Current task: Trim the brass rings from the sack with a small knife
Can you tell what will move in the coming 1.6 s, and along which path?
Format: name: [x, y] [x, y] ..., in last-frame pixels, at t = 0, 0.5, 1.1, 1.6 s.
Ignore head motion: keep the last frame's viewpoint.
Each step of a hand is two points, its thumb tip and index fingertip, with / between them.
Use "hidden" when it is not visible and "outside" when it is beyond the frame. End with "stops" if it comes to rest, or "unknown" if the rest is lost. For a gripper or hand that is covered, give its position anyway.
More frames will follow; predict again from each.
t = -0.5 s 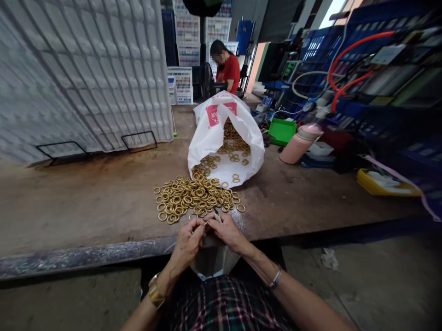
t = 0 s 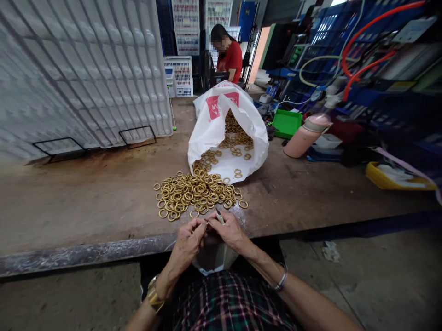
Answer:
small knife: [220, 217] [219, 216] [211, 224] [209, 226]
right hand: [209, 219]/[207, 224] [212, 218]/[206, 219] [213, 228]/[205, 227] [212, 229]/[205, 228]

